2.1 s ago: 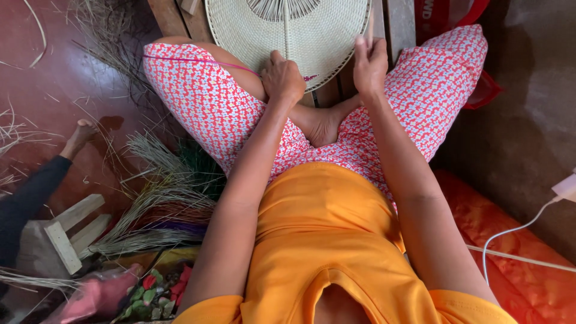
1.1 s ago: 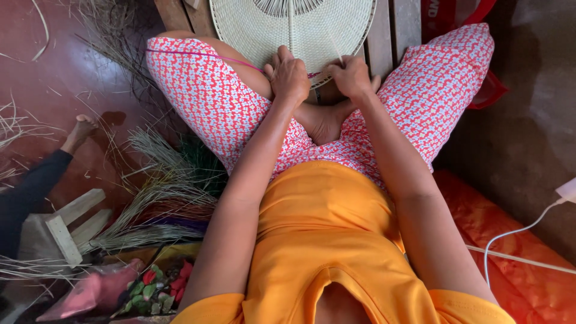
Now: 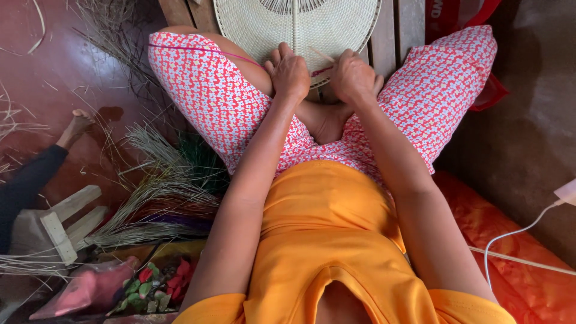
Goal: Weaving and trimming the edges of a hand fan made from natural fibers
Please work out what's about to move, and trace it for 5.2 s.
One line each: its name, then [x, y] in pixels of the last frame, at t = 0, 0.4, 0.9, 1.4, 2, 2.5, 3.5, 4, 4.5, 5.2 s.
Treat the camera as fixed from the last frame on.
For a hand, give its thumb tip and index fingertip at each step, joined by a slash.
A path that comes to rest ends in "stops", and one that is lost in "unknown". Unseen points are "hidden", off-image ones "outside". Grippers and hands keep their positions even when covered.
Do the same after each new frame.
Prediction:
small wooden weaving needle: [323, 55] [366, 39] [339, 37] [336, 67] [328, 68] [328, 68] [335, 61] [343, 47] [343, 47] [355, 35]
left hand: [304, 69]/[300, 70] [308, 62]/[311, 65] [324, 67]/[324, 67] [310, 68]/[307, 72] [311, 69]/[308, 72] [302, 69]/[308, 69] [303, 68]/[298, 67] [296, 66]/[297, 66] [299, 69]/[300, 67] [314, 68]/[305, 65]
right hand: [338, 63]/[347, 64] [373, 53]/[375, 55] [324, 53]/[330, 58] [340, 62]/[355, 57] [333, 63]/[351, 58] [335, 65]/[346, 61] [340, 59]/[356, 55] [352, 48]/[366, 48] [353, 49]/[366, 48] [342, 56]/[355, 56]

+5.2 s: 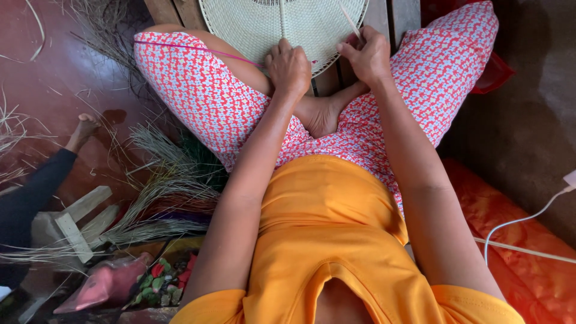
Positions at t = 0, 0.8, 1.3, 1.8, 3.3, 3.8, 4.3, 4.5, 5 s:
magenta fiber strand: [220, 52] [220, 53] [240, 58] [312, 61] [322, 58] [322, 58] [371, 46] [348, 51] [391, 37]
small wooden weaving needle: [350, 22] [305, 53] [360, 30] [357, 32] [345, 42] [345, 40] outside [398, 20] [441, 5]
left hand: [310, 60]/[300, 57] [296, 59]/[294, 59] [298, 62]/[302, 58] [274, 60]/[281, 64] [281, 59]/[288, 63] stops
right hand: [337, 45]/[351, 44] [319, 59]/[328, 59] [373, 35]/[380, 36] [356, 41]/[371, 40] [342, 48]/[362, 48] [342, 50]/[356, 53] [516, 2]/outside [400, 29]/[404, 18] [454, 18]/[467, 17]

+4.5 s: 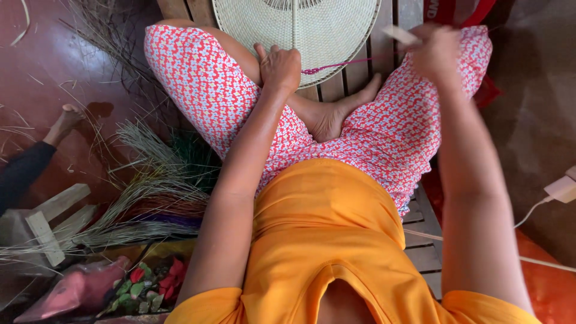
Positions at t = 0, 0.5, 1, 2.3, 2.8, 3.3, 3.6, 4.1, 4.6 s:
magenta fiber strand: [351, 61] [391, 51] [401, 55] [367, 60] [333, 67] [342, 64] [333, 68] stops
small wooden weaving needle: [400, 35] [439, 25] [344, 54] [396, 44] [348, 51] [366, 45] [347, 53] [341, 54] [344, 57]
right hand: [402, 44]/[406, 34] [451, 38]/[462, 38] [341, 64]/[355, 69] [396, 53]/[406, 52] [346, 63]/[358, 66] [364, 53]/[373, 48] [344, 62]/[355, 66] [341, 65]/[351, 67] [342, 67]/[355, 71]

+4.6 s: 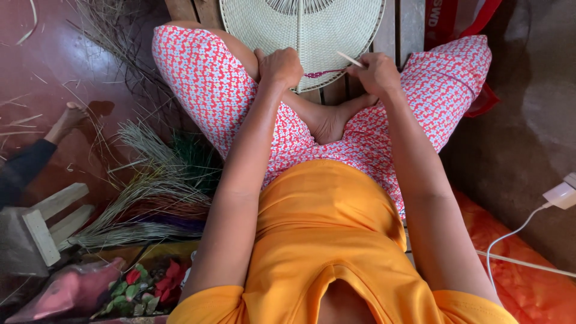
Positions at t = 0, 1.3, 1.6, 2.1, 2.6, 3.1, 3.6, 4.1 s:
right hand: [348, 70]/[361, 74] [344, 68]/[356, 72] [351, 69]/[360, 71] [345, 71]/[353, 71] stops

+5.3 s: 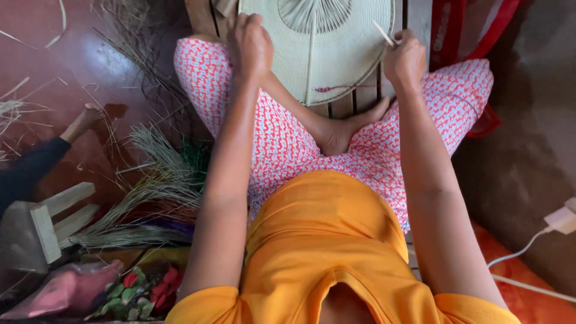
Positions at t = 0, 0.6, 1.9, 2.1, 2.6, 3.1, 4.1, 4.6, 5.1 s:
woven straw hand fan: [317, 40] [318, 29] outside outside outside [360, 7] [371, 18] stops
magenta fiber strand: [360, 86] [360, 86] [360, 86] [360, 86] [360, 86] [360, 86] [360, 86] [346, 82] [347, 81]
small wooden weaving needle: [384, 34] [390, 40] [343, 38] [348, 41] [276, 32] [287, 19] [294, 29] [291, 25] [292, 25]
curved knife with wooden handle: [226, 6] outside [363, 7] [381, 26] [393, 12] [364, 59] [385, 26] [369, 10] [365, 13]
left hand: [258, 28]/[262, 23] [240, 14]/[236, 12] [352, 92]/[350, 83] [348, 75]/[344, 66] [288, 34]/[289, 29] [289, 31]/[287, 11] [292, 42]/[298, 32] stops
right hand: [389, 42]/[395, 38] [384, 46]/[388, 51] [338, 50]/[345, 42] [354, 52]/[352, 63] [387, 42]/[387, 32] [373, 84]/[379, 81] [347, 22]/[347, 13] [340, 29]/[345, 28] [340, 26]/[341, 28]

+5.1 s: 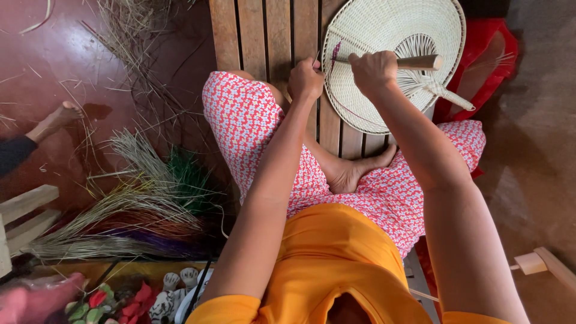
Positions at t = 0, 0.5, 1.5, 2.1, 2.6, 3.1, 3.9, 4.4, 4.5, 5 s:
woven straw hand fan: [393, 63] [393, 64] [394, 64] [392, 63] [392, 63] [392, 63] [383, 63] [343, 72] [341, 71] [334, 73]
magenta fiber strand: [356, 114] [355, 113] [354, 112] [358, 116] [360, 117] [332, 74] [327, 122] [350, 118] [350, 116] [345, 124]
small wooden weaving needle: [316, 58] [316, 58] [315, 59] [340, 96] [310, 75] [273, 49] [226, 130] [248, 157] [257, 157] [273, 153]
curved knife with wooden handle: [392, 62] [391, 64] [390, 67] [391, 63] [392, 64] [391, 66] [453, 94] [433, 67] [424, 64] [376, 68]
left hand: [317, 73]/[320, 69] [317, 73]/[320, 69] [320, 72]/[318, 71] [345, 95]/[341, 100] [345, 128]/[343, 125] [264, 58]/[258, 64] [235, 139]/[234, 137] [261, 170]/[260, 168] [269, 170]/[268, 168] [286, 165]/[282, 164]
right hand: [363, 68]/[362, 68] [363, 68]/[361, 68] [361, 72]/[362, 72] [362, 66]/[359, 64] [360, 68]/[361, 68] [362, 69]/[361, 65] [440, 96]/[451, 75] [411, 59]/[409, 41] [397, 55]/[404, 31] [368, 57]/[376, 55]

